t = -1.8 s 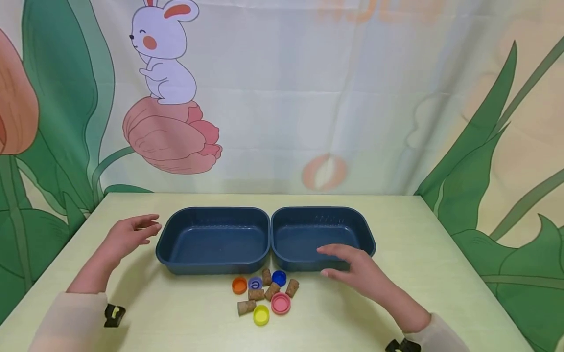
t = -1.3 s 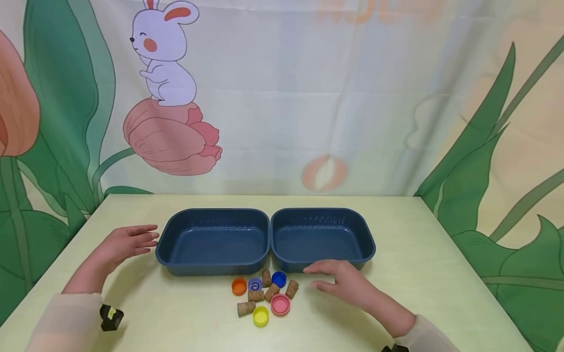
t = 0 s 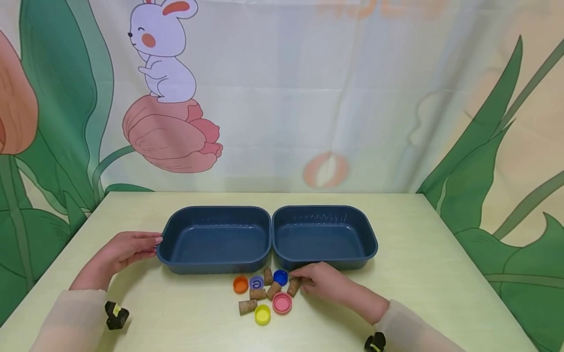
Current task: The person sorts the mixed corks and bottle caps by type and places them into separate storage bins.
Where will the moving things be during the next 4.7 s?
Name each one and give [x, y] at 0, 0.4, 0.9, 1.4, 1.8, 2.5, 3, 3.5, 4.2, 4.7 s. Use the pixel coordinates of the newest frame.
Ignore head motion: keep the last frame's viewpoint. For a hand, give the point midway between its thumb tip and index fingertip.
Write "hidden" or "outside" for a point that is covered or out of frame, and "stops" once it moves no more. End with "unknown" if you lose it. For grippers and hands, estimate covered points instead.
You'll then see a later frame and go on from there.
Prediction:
brown cork: [293, 286] [294, 286] [295, 291] [297, 292] [298, 291] [302, 282] [304, 266] [306, 253] [308, 228] [312, 213]
right hand: [288, 269] [288, 270] [290, 277] [293, 277] [294, 277] [298, 269] [300, 254] [301, 242] [303, 219] [306, 205]

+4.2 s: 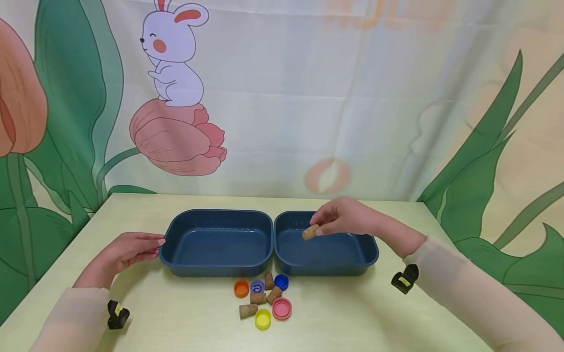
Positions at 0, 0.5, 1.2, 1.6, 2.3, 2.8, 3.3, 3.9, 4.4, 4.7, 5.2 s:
brown cork: [310, 232] [316, 217] [316, 205] [317, 213] [314, 227] [313, 234] [315, 239] [313, 240] stops
right hand: [305, 223] [309, 210] [310, 202] [311, 209] [307, 222] [307, 227] [310, 231] stops

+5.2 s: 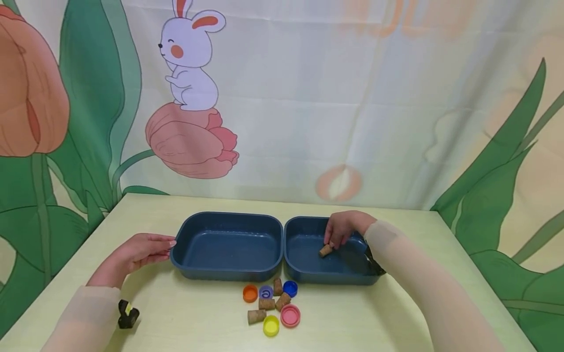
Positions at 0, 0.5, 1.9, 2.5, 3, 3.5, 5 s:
brown cork: [326, 250] [309, 239] stops
right hand: [317, 237] [321, 228] [331, 233] [324, 260] [310, 276] [294, 295] [285, 304]

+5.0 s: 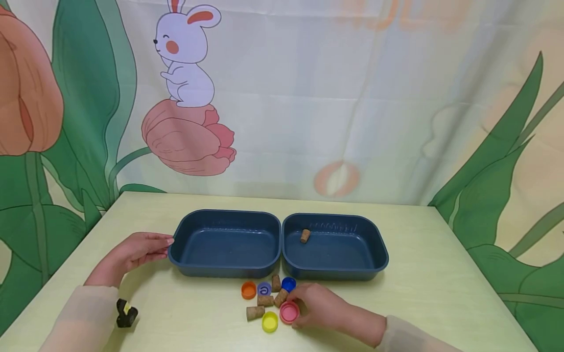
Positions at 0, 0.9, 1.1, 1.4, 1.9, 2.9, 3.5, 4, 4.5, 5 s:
pink bottle cap: [289, 312] [292, 304] [292, 297] [293, 290] [295, 266] [291, 230] [285, 217] [279, 206] [269, 191] [255, 187]
right hand: [283, 300] [287, 292] [287, 287] [287, 281] [287, 260] [285, 227] [279, 214] [274, 203] [266, 191] [252, 187]

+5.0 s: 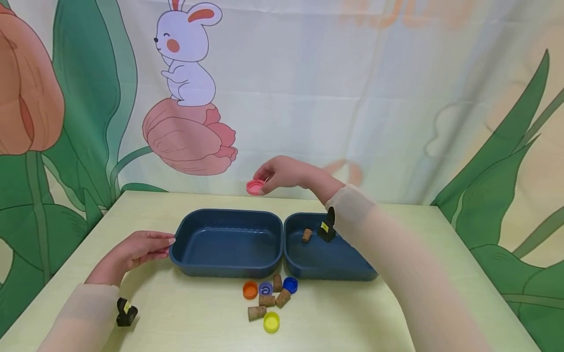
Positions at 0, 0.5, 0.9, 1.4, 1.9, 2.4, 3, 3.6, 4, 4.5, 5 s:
pink bottle cap: [256, 187] [235, 193] [230, 203] [227, 217] [225, 231] [225, 236] [227, 243] stops
right hand: [254, 187] [235, 191] [230, 199] [227, 212] [225, 223] [225, 229] [227, 235] [230, 238] [230, 237] [232, 219] [237, 199]

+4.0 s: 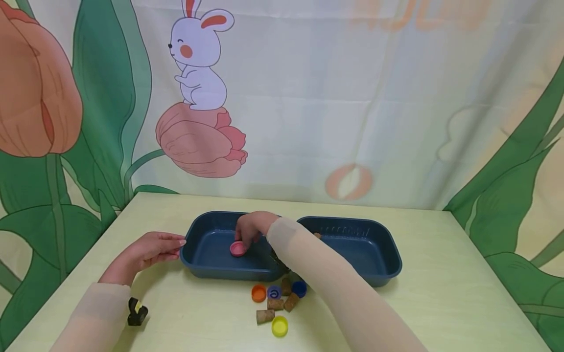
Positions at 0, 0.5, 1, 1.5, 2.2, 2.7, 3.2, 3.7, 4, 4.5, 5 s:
right hand: [240, 239] [241, 221] [247, 201] [256, 200] [280, 225] [291, 245] [294, 267] [297, 279] [295, 279] stops

